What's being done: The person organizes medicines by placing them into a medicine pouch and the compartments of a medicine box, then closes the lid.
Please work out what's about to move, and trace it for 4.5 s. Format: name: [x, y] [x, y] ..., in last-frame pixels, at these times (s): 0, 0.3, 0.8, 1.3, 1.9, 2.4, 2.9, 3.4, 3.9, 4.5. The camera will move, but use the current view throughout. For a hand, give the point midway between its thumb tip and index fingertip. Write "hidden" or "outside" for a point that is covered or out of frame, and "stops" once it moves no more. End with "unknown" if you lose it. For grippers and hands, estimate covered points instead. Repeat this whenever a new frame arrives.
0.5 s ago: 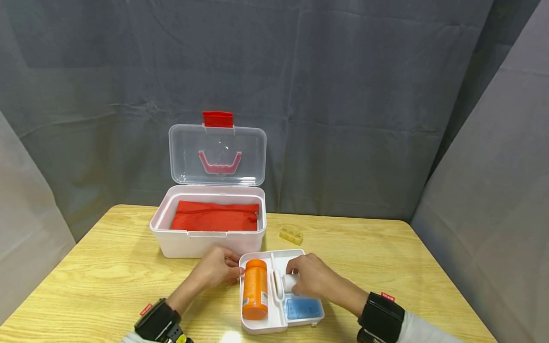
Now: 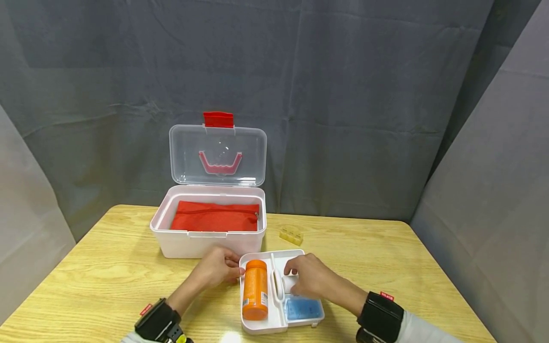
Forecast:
yellow pill organizer: [292, 235] [292, 235] [292, 235] [292, 235] [292, 235] [289, 234] [288, 234] [287, 236] [289, 244] [288, 258]
right hand: [299, 281] [298, 279] [296, 254] [303, 226] [304, 228] [301, 233] [301, 233] [300, 233] [301, 243] [302, 256]

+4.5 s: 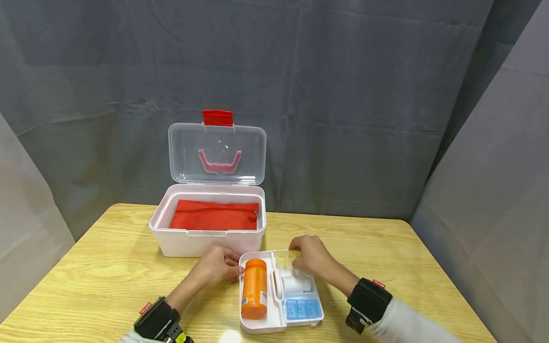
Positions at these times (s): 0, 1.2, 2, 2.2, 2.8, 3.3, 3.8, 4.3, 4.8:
left hand: [252, 266] [253, 266] [253, 266] [253, 267] [253, 258] [285, 260] [291, 276] [287, 277] [286, 277]
right hand: [301, 255] [300, 259] [313, 253] [314, 258] [316, 263] stops

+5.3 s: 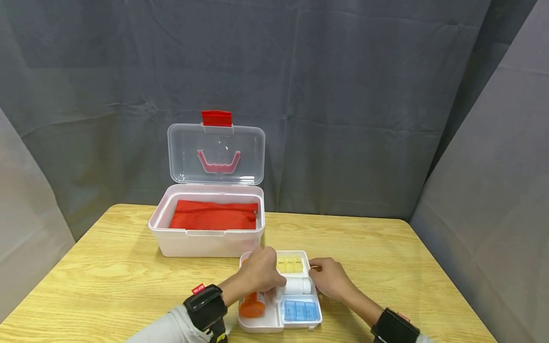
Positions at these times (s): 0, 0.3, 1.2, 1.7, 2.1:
white gauze roll: [297, 286] [297, 286] [305, 284] [311, 264] [295, 241]
yellow pill organizer: [290, 265] [290, 265] [300, 260] [304, 241] [295, 219]
white compartment tray: [280, 291] [280, 291] [283, 286] [288, 268] [271, 242]
left hand: [284, 277] [284, 278] [289, 272] [294, 253] [282, 232]
right hand: [316, 264] [316, 264] [324, 251] [329, 230] [322, 215]

